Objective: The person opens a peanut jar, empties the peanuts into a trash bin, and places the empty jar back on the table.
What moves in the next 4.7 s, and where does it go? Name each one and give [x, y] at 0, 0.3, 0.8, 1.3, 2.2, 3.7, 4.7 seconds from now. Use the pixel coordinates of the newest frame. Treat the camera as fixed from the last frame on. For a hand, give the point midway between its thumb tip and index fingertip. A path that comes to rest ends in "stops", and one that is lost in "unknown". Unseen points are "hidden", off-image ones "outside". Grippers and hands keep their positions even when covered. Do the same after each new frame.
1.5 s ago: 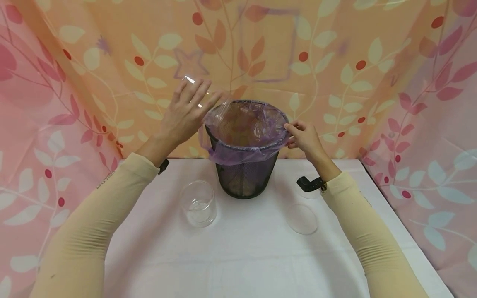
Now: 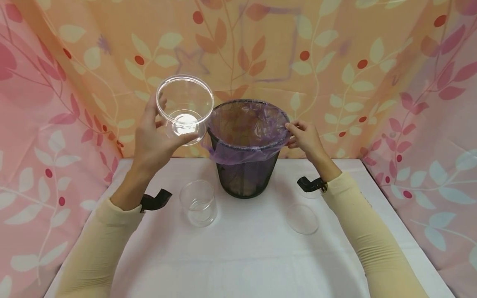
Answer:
clear plastic jar: [185, 109] [189, 117] [212, 144] [235, 170] [249, 199] [251, 206] [253, 206]
left hand: [179, 110] [184, 121] [205, 150] [229, 175] [245, 200] [246, 207] [246, 202]
right hand: [285, 125] [285, 125] [285, 125] [285, 126] [285, 125] [285, 126] [297, 145]

